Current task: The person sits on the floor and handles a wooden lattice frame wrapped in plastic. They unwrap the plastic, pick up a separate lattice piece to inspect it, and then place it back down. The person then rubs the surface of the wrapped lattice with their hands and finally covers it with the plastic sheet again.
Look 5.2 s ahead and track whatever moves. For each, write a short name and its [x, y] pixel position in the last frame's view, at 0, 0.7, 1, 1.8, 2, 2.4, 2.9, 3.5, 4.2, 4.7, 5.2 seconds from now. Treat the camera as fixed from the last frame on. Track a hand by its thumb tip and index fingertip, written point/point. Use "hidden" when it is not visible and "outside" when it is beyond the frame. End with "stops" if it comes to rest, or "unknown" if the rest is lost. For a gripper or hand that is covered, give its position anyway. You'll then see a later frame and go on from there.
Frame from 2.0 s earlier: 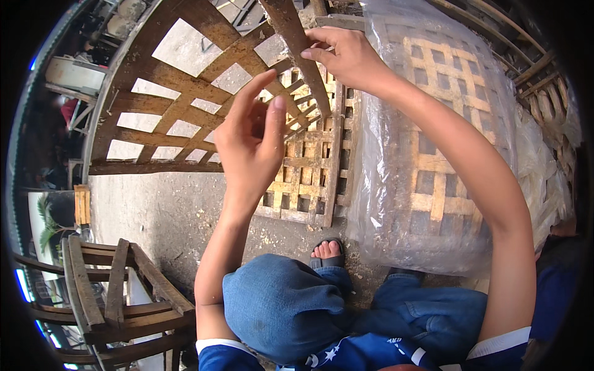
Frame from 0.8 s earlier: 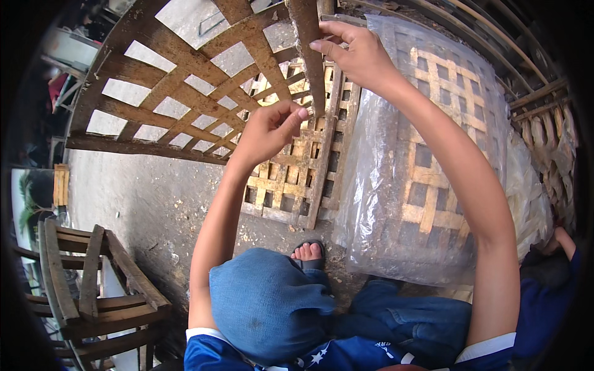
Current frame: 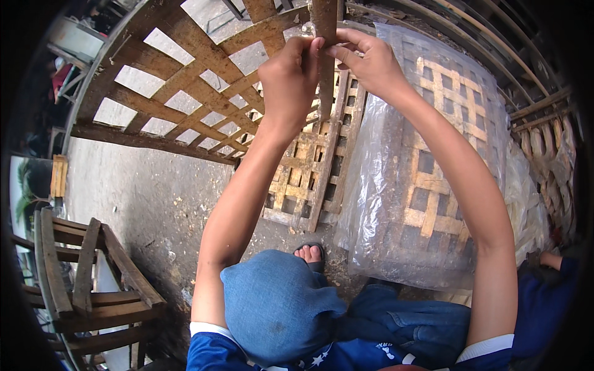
woven bamboo lattice panel with wooden frame: [219, 93] [220, 92] [227, 89] [219, 89] [222, 90] [216, 88] [213, 88] [217, 88] [218, 88] [218, 89] [222, 78]
left hand: [322, 43]/[311, 39] [324, 89]/[319, 53] [318, 103]/[312, 76] [318, 69]/[312, 63] [316, 70]/[311, 72] [328, 119]/[320, 110] [314, 134]/[309, 108] [325, 79]/[307, 64] [315, 73]/[316, 82] [315, 59]/[316, 60] [257, 126]/[268, 144]

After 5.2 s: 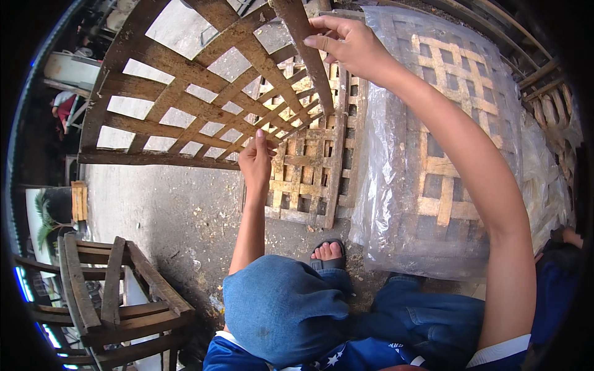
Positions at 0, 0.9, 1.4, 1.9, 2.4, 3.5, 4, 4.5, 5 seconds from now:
woven bamboo lattice panel with wooden frame: [215, 91] [221, 69] [202, 87] [200, 101] [420, 107] [439, 135] [445, 139] [449, 141] [452, 136]
left hand: [260, 130]/[275, 147] [142, 95]/[148, 98] [215, 80]/[232, 78] [205, 91]/[214, 84] [320, 16]/[335, 29] [395, 95]/[363, 109] [396, 91]/[369, 100] [397, 135]/[397, 94] [399, 136]/[397, 95]
right hand: [307, 44]/[309, 28] [311, 28]/[314, 24] [258, 244]/[223, 135] [267, 227]/[258, 171] [519, 81]/[506, 92] [511, 130]/[523, 152] [516, 138]/[525, 152] [417, 177]/[414, 141] [406, 168]/[410, 154]

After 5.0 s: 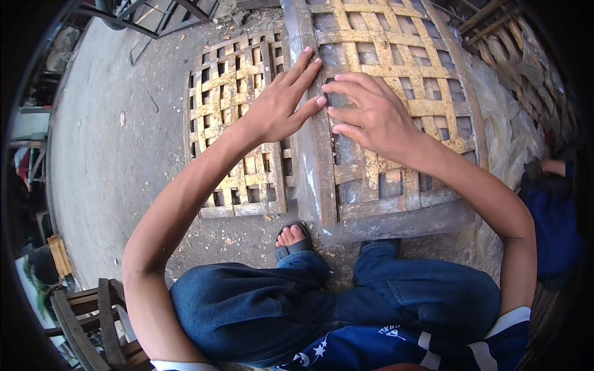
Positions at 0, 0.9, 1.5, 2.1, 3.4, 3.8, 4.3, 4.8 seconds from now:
left hand: [324, 100]/[316, 60] [270, 56]/[274, 63] [219, 91]/[212, 80] [346, 111]/[343, 66] [347, 109]/[344, 66] [347, 110]/[344, 67] [343, 110]/[340, 68] unknown
right hand: [339, 131]/[340, 116] [356, 67]/[356, 65] [466, 45]/[479, 39] [442, 36]/[453, 21] [394, 78]/[387, 69] [393, 77]/[390, 71] [441, 33]/[439, 24] [398, 53]/[399, 41]

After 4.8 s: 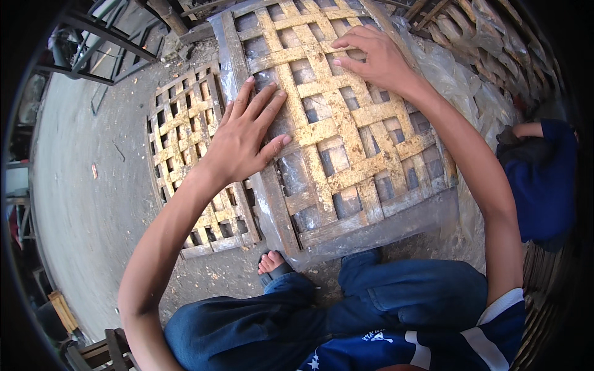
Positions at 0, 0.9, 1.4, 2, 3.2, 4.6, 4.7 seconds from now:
right hand: [338, 60]/[338, 47] [325, 53]/[331, 52] [353, 28]/[355, 24] [326, 57]/[323, 41] [319, 59]/[324, 54] [414, 4]/outside [438, 13]/[446, 9]

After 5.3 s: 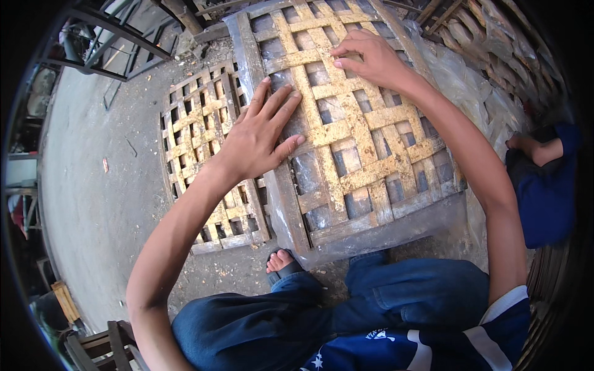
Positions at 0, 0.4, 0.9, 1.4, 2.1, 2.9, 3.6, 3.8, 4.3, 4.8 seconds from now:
right hand: [339, 64]/[339, 57] [341, 67]/[336, 55] [339, 66]/[336, 55] [339, 66]/[338, 56] [339, 59]/[340, 53] [336, 61]/[339, 54] [343, 50]/[349, 46] [400, 15]/[400, 14] [449, 51]/[457, 41] [403, 55]/[417, 43]

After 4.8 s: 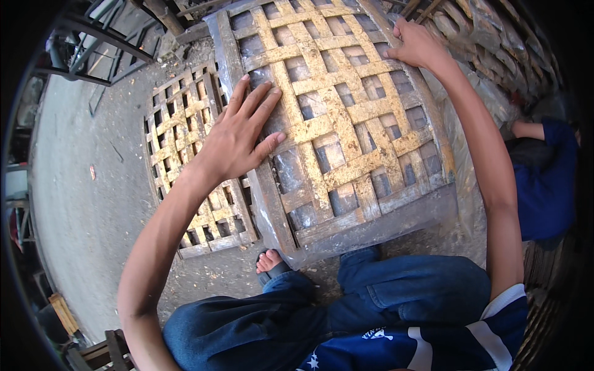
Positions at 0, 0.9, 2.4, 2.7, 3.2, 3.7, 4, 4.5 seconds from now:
right hand: [388, 47]/[401, 35] [396, 30]/[403, 30] [421, 28]/[423, 22] [422, 46]/[427, 32] [406, 84]/[420, 70] [411, 78]/[410, 55] [409, 73]/[407, 59] [411, 59]/[410, 54]

